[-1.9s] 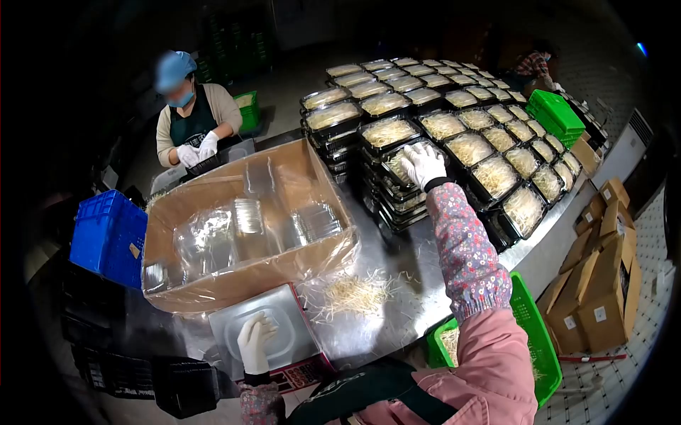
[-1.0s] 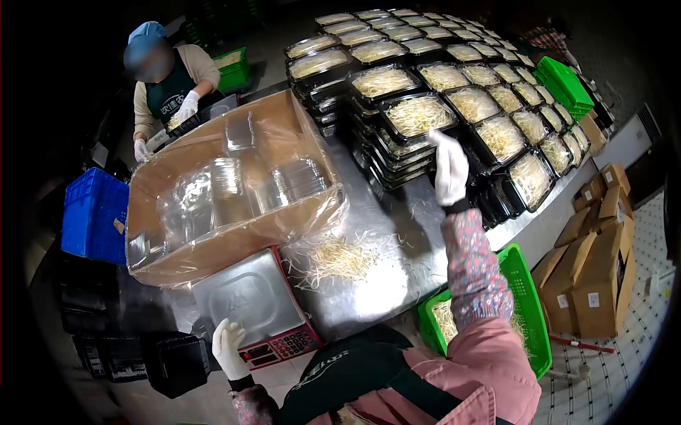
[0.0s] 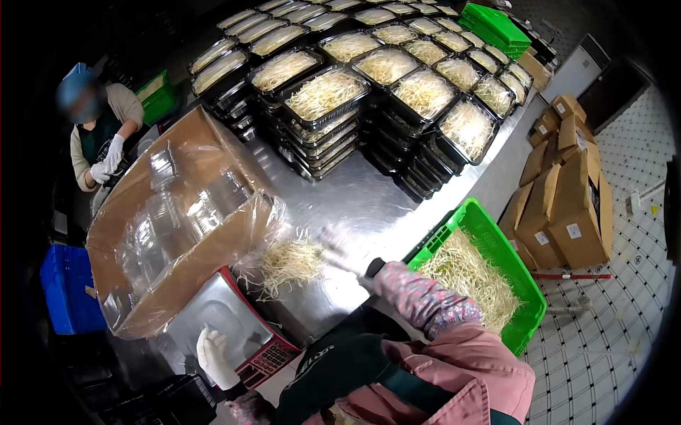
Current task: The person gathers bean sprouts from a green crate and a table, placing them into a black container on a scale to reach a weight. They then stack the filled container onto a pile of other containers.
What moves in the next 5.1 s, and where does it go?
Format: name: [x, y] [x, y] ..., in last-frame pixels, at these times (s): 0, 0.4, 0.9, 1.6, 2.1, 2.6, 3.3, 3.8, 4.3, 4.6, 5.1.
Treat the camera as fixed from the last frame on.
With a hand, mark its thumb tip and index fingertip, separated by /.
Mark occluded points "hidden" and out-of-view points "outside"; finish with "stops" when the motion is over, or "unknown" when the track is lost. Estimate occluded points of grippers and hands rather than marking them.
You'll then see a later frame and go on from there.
black plastic tray: [189, 403] [189, 403] [184, 402] [120, 391] [305, 249] [331, 261] stops
left hand: [205, 341]/[206, 329] [200, 344]/[201, 332] [162, 412]/[153, 415] [139, 399]/[136, 398] [311, 280]/[319, 268] [433, 314]/[464, 290] [424, 306]/[458, 277] [448, 305]/[462, 304] [440, 308]/[476, 287] [447, 294]/[451, 287] [414, 291]/[430, 282]
right hand: [326, 259]/[327, 232] [326, 270]/[330, 250] [316, 277]/[326, 260] [327, 307]/[332, 282] [406, 365]/[412, 347] [452, 334]/[484, 300] [444, 320]/[470, 288] [487, 306]/[490, 295] [451, 323]/[483, 296] [471, 318]/[473, 308] [464, 312]/[473, 301]

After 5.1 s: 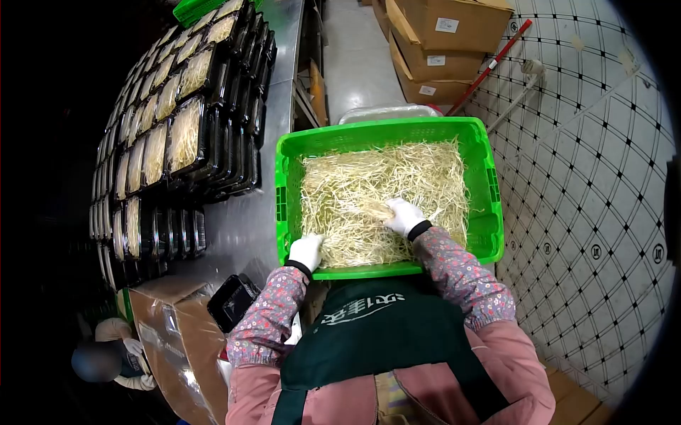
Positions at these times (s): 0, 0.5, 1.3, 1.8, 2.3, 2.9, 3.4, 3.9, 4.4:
black plastic tray: [232, 302] [232, 302] [235, 295] [226, 328] [230, 394] [229, 384] stops
handful of bean sprouts: [377, 211] [368, 204] [345, 208] [214, 343] [228, 400] [233, 394] [238, 389] stops
left hand: [317, 253]/[322, 233] [326, 240]/[321, 219] [226, 319]/[225, 314] [229, 349]/[214, 338] [243, 416]/[238, 418] [238, 392]/[232, 388] [244, 328]/[224, 313] [306, 247]/[306, 244] [313, 240]/[307, 254]
right hand: [383, 222]/[386, 201] [371, 222]/[373, 175] [332, 210]/[326, 191] [223, 336]/[200, 331] [213, 387]/[201, 382] [239, 390]/[230, 388] [267, 265]/[253, 247] [335, 181]/[347, 162] [328, 185]/[343, 174]

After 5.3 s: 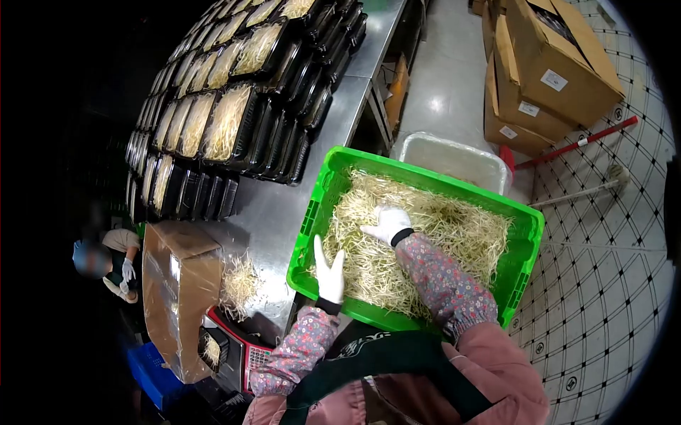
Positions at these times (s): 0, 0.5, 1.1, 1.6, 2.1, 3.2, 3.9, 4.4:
left hand: [342, 253]/[318, 236] [373, 218]/[360, 219] [352, 306]/[356, 282] [358, 247]/[351, 215] [353, 307]/[367, 275] [350, 298]/[374, 292] [384, 282]/[386, 259] [350, 305]/[383, 287]
right hand: [364, 229]/[381, 216] [368, 247]/[376, 220] [385, 307]/[397, 278] [393, 238]/[403, 216] [409, 316]/[403, 280] [411, 287]/[417, 265] [407, 292]/[411, 279] [400, 278]/[409, 252]

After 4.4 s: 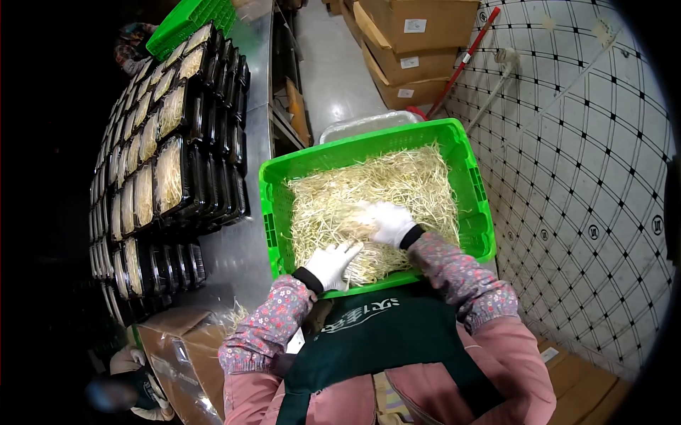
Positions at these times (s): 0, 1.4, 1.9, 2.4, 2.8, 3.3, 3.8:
bundle of bean sprouts: [359, 225] [352, 231] [364, 225] [376, 224] [411, 202] [400, 211] [400, 229]
left hand: [344, 280]/[360, 246] [331, 232]/[323, 223] [302, 251]/[303, 238] [306, 264]/[308, 252] [305, 273]/[306, 261] [310, 275]/[310, 264] [312, 274]/[314, 263]
right hand: [371, 232]/[364, 207] [357, 230]/[359, 196] [368, 245]/[371, 196] [383, 247]/[378, 201] [415, 226]/[414, 182] [402, 217]/[410, 178] [410, 214]/[410, 206]

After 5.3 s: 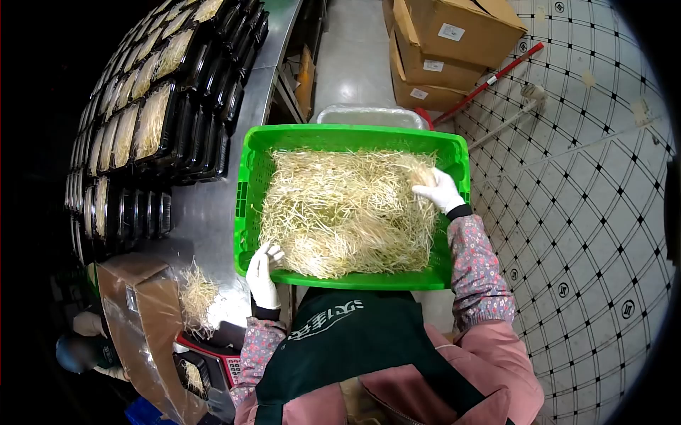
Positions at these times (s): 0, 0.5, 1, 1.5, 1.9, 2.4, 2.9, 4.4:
bundle of bean sprouts: [421, 177] [390, 217] [409, 187] [382, 223] [379, 226] [398, 197] [400, 180] [183, 387]
left hand: [264, 255]/[269, 245] [264, 252]/[270, 241] [260, 256]/[265, 245] [262, 252]/[268, 242] [263, 253]/[268, 242] [267, 257]/[272, 246] [254, 280]/[258, 268] [188, 385]/[175, 381]
right hand: [413, 188]/[419, 173] [371, 261]/[388, 206] [407, 210]/[416, 172] [400, 187]/[415, 165] [367, 256]/[381, 207] [389, 229]/[400, 173] [397, 203]/[398, 180] [200, 388]/[182, 380]

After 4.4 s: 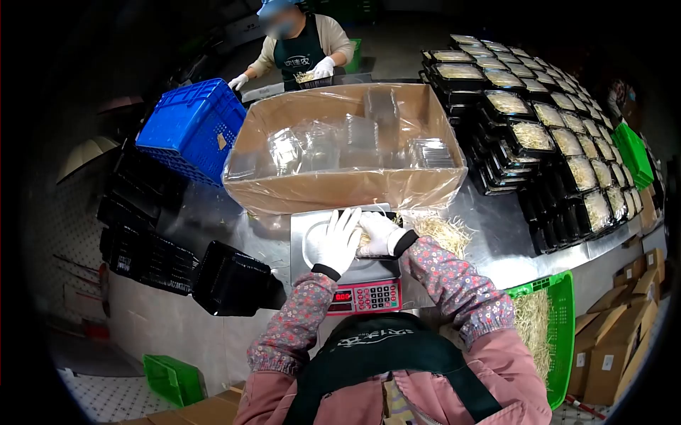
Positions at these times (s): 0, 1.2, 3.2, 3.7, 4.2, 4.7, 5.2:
left hand: [358, 234]/[358, 212] [316, 249]/[299, 225] [341, 234]/[334, 214] [309, 232]/[308, 212] [372, 235]/[369, 221] [375, 238]/[371, 219] [378, 236]/[374, 217]
right hand: [358, 251]/[355, 219] [442, 237]/[443, 211] [368, 227]/[371, 222] [438, 205]/[434, 183] [359, 232]/[374, 208] [363, 227]/[377, 207] [411, 142]/[424, 120]

